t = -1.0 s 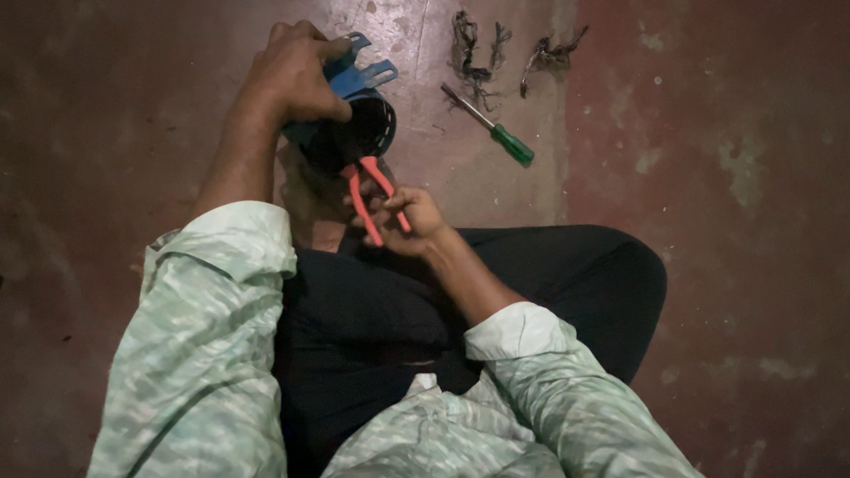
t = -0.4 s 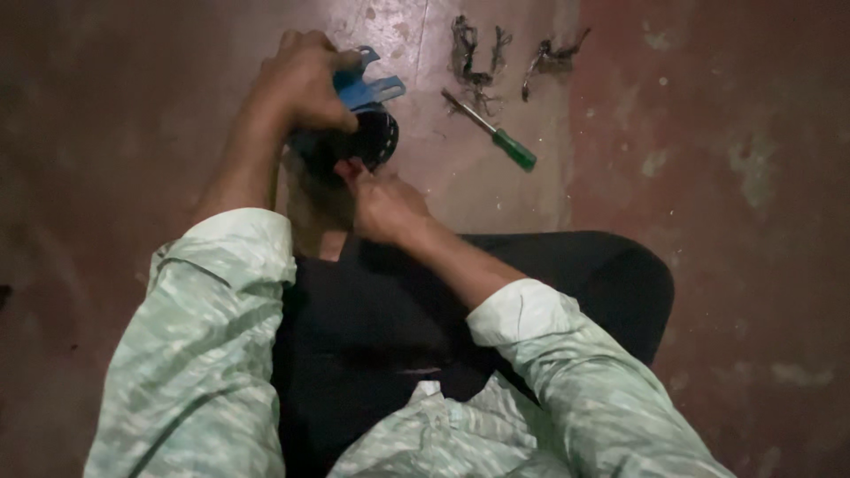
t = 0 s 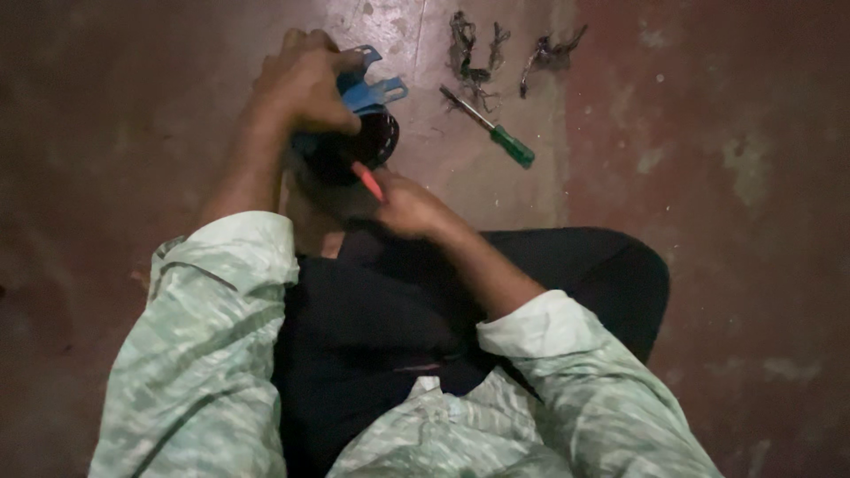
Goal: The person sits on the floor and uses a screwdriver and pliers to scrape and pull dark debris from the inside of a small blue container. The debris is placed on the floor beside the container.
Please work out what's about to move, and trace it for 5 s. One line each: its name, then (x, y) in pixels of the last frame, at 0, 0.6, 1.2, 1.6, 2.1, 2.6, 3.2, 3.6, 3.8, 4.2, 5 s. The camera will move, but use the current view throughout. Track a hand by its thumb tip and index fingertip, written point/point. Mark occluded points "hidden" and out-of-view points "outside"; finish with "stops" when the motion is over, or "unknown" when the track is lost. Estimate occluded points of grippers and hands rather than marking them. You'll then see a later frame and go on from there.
blue cylindrical metal housing: (344, 129) (343, 122) (344, 121) (341, 119) (339, 120) (342, 121) (339, 119) (331, 114) (331, 115) (337, 116) (339, 123)
red-handled pliers: (367, 182) (397, 219) (385, 195) (384, 197) (386, 202) (385, 196) (372, 186) (365, 183) (380, 192) (388, 198) (369, 182)
left hand: (348, 130)/(358, 62) (345, 117)/(348, 45) (344, 118)/(346, 47) (345, 118)/(347, 44) (340, 116)/(342, 44) (342, 117)/(342, 43) (341, 117)/(342, 43) (334, 111)/(336, 40) (331, 111)/(332, 39) (337, 113)/(337, 41) (341, 121)/(345, 50)
right hand: (373, 209)/(361, 175) (421, 247)/(397, 226) (416, 212)/(377, 200) (390, 225)/(384, 211) (404, 235)/(386, 205) (418, 219)/(375, 194) (381, 214)/(374, 198) (377, 217)/(371, 187) (389, 211)/(364, 184) (422, 212)/(376, 186) (374, 207)/(369, 197)

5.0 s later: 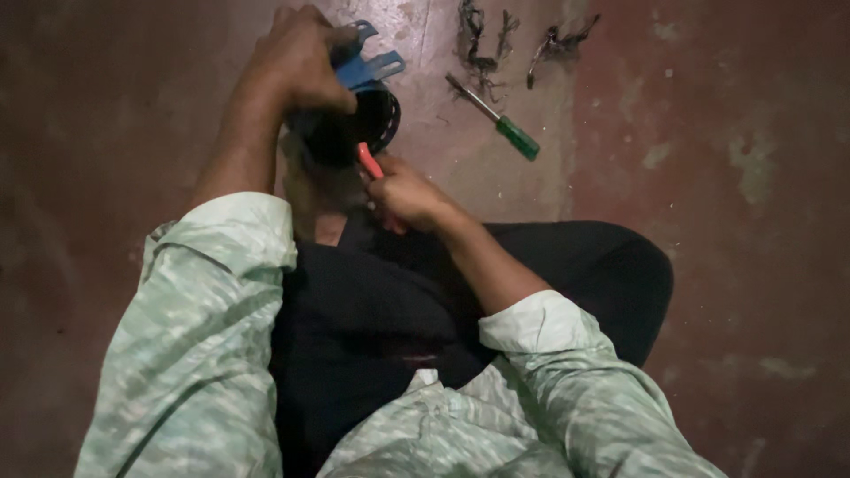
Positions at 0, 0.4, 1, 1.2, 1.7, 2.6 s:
red-handled pliers: (372, 170) (362, 162) (364, 161) (377, 170) (401, 189) (400, 183)
right hand: (377, 195)/(372, 185) (365, 184)/(356, 154) (359, 181)/(351, 161) (380, 187)/(362, 163) (434, 210)/(392, 179) (417, 217)/(391, 186)

